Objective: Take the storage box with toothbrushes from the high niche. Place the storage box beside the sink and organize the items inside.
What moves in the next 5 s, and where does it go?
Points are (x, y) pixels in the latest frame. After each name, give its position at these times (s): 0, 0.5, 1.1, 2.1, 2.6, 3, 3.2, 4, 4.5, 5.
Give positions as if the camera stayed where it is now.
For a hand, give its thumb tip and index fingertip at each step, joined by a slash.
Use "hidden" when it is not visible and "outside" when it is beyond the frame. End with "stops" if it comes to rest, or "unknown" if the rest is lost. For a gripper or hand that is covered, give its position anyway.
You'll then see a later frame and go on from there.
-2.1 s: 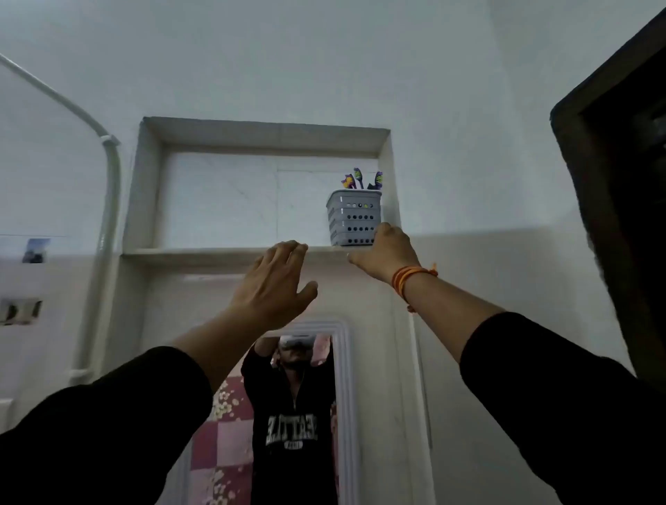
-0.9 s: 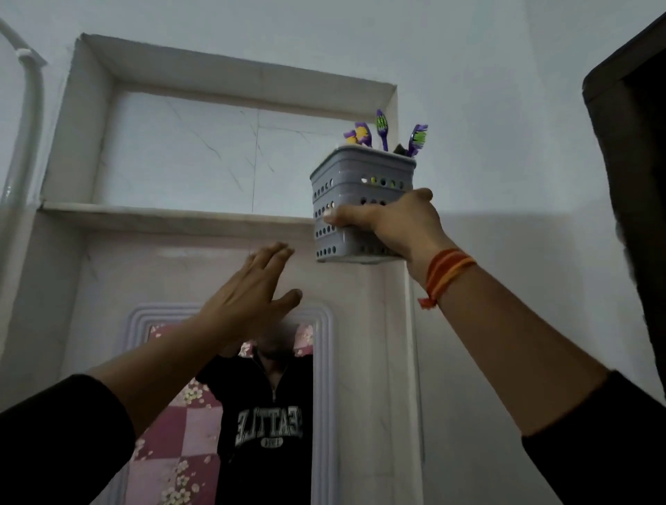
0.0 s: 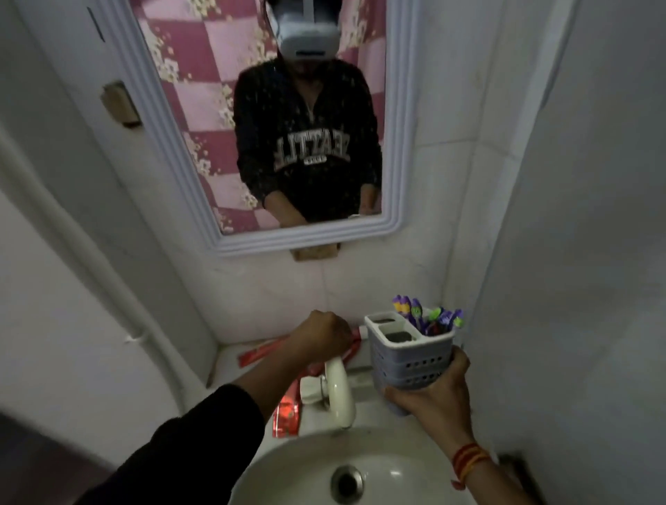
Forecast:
gray perforated toothbrush storage box: (410, 356) (402, 376) (402, 376) (403, 377) (403, 379) (405, 383) (404, 379) (403, 381) (406, 384) (401, 381)
small red toothpaste tube: hidden (343, 358) (408, 314) (409, 353) (410, 353) (413, 355) (413, 352) (413, 352) (413, 350) (405, 356)
slim red toothpaste tube: hidden hidden (334, 339) (327, 347) (388, 297) (408, 346) hidden hidden hidden hidden
red toothpaste tube with white cap: (351, 339) (351, 339) (351, 339) (351, 339) (351, 339) (351, 339) (351, 339) (381, 309) (385, 372) (390, 392)
left hand: (347, 344)/(345, 346) (349, 355)/(345, 348) (412, 323)/(413, 312) (343, 359)/(336, 337) (397, 300)/(380, 292) (409, 335)/(398, 338) (368, 323)/(366, 324) (376, 327)/(380, 299) (402, 373)/(389, 344) (345, 323)/(346, 325)
right hand: (383, 390)/(438, 346) (372, 433)/(423, 384) (376, 421)/(413, 384) (377, 425)/(407, 386) (378, 420)/(409, 382) (376, 424)/(410, 382) (376, 426)/(409, 381) (378, 429)/(403, 392) stops

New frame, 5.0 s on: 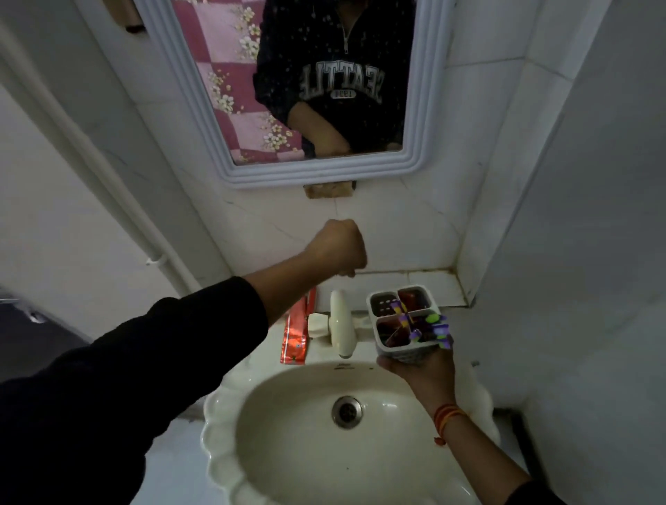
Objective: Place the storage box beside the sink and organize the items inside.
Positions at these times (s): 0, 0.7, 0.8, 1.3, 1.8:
narrow red toothpaste tube: (311, 301) (336, 291) (340, 289) (363, 279) hidden
left hand: (354, 262)/(355, 265) (324, 293)/(317, 283) (328, 284)/(320, 282) (369, 279)/(362, 267) (384, 280)/(375, 287)

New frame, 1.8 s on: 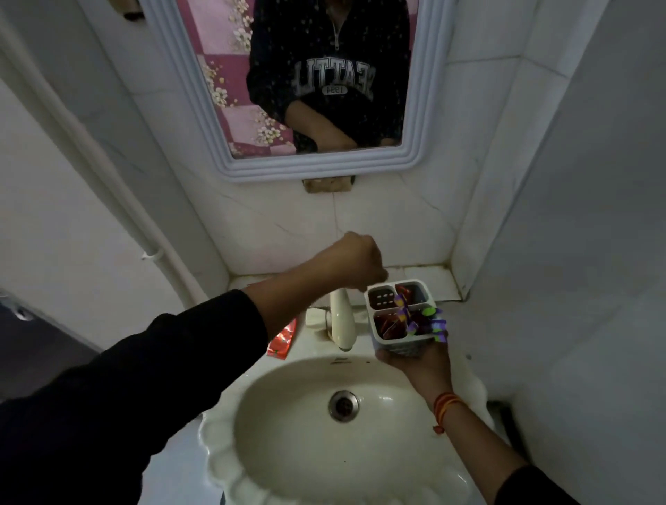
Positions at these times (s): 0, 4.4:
large shiny red toothpaste tube: (282, 339) (389, 293)
left hand: (383, 274)/(374, 280) (373, 295)/(365, 267)
right hand: (374, 357)/(405, 323) (392, 351)/(412, 323)

